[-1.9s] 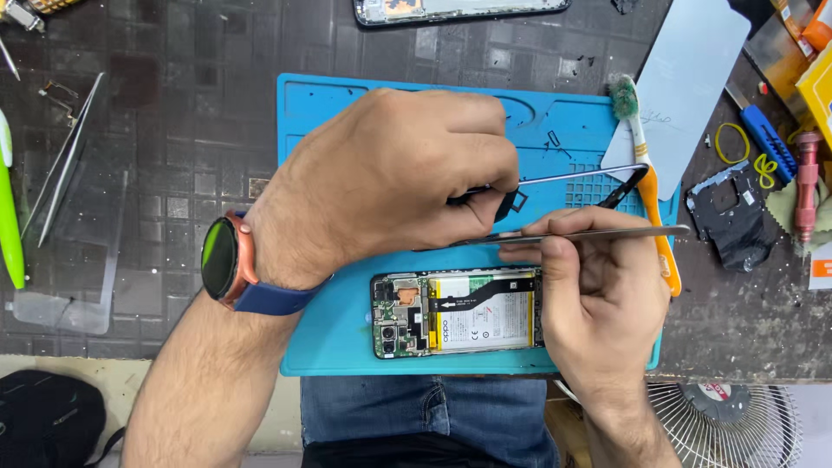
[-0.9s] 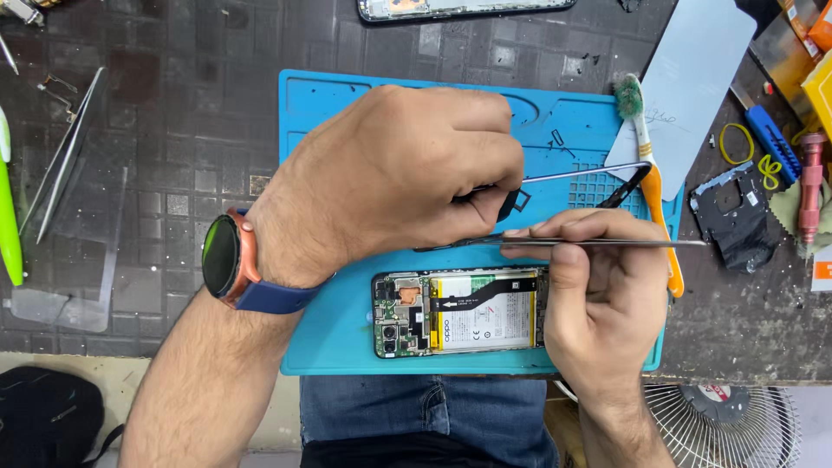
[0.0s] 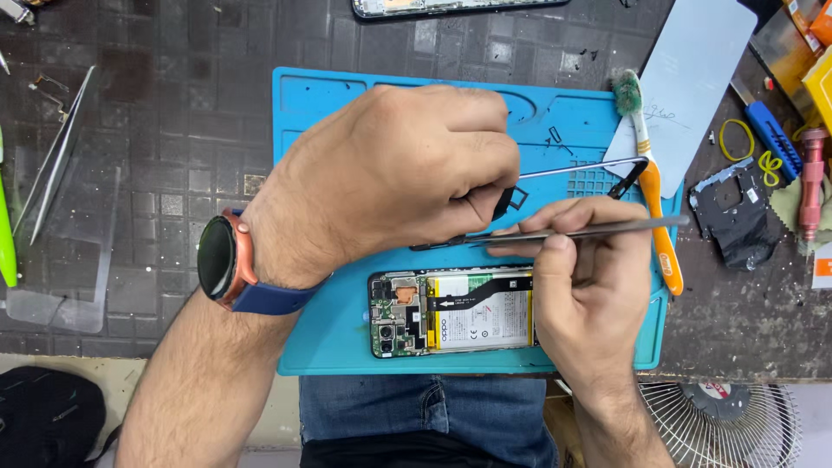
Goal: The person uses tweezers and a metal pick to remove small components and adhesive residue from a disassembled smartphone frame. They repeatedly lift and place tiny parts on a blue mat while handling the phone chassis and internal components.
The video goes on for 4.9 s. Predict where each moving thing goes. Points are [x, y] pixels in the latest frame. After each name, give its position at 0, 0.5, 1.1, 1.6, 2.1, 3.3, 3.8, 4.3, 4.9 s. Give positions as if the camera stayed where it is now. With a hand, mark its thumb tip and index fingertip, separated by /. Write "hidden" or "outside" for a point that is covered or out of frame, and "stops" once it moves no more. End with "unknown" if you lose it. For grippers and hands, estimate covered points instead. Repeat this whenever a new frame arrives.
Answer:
right hand: [555, 236]/[569, 217] [553, 228]/[565, 209] [553, 226]/[564, 209] [557, 230]/[570, 216] [568, 233]/[583, 221] [563, 236]/[576, 222] [569, 236]/[584, 232] [564, 236]/[577, 222] [556, 235]/[575, 228]

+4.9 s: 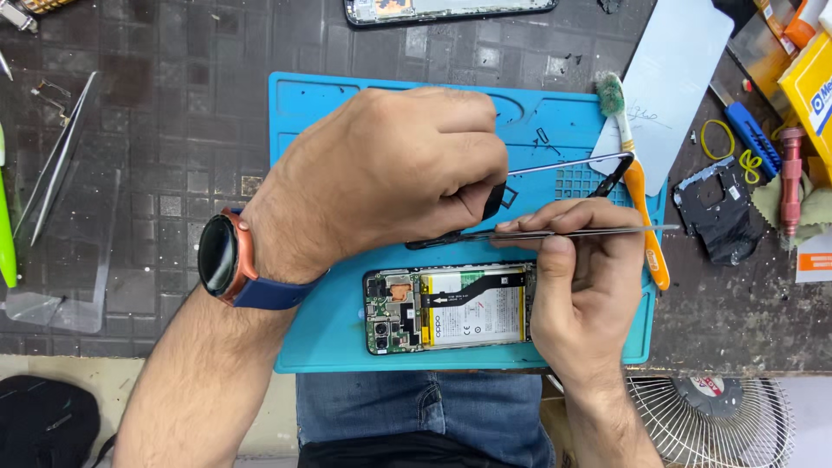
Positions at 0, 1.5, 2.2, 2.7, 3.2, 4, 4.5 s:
flat steel tweezers: [571, 231] [569, 229] [570, 234] [556, 237] [554, 239] [561, 255] [561, 258]
right hand: [546, 233]/[565, 226] [548, 231]/[566, 217] [567, 226]/[575, 221] [556, 232]/[559, 229] [549, 234]/[556, 226] [551, 254]/[568, 242] [547, 257]/[566, 248]

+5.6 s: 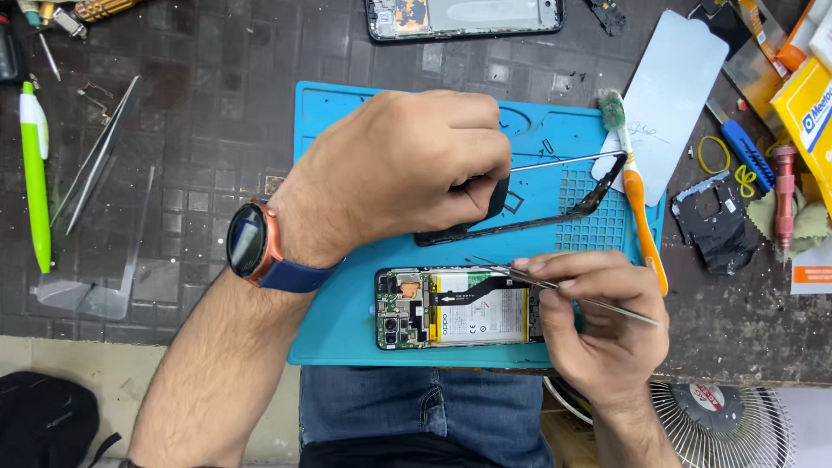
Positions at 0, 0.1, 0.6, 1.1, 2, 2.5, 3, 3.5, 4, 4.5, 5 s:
flat steel tweezers: [564, 291] [563, 295] [552, 306] [587, 236] [566, 219] [579, 238] [584, 235] [574, 234] stops
left hand: [485, 179]/[473, 176] [485, 180]/[473, 178] [486, 182]/[472, 179] [492, 183]/[478, 177] [493, 192]/[476, 190] [494, 189]/[481, 187] [493, 191]/[477, 185] [497, 190]/[478, 188] stops
right hand: [545, 289]/[574, 281] [541, 292]/[570, 287] [523, 298]/[550, 298] [570, 239]/[605, 220] [545, 227]/[579, 193] [575, 235]/[608, 229] [543, 247]/[574, 224] [538, 236]/[561, 224] [533, 239]/[553, 224] stops

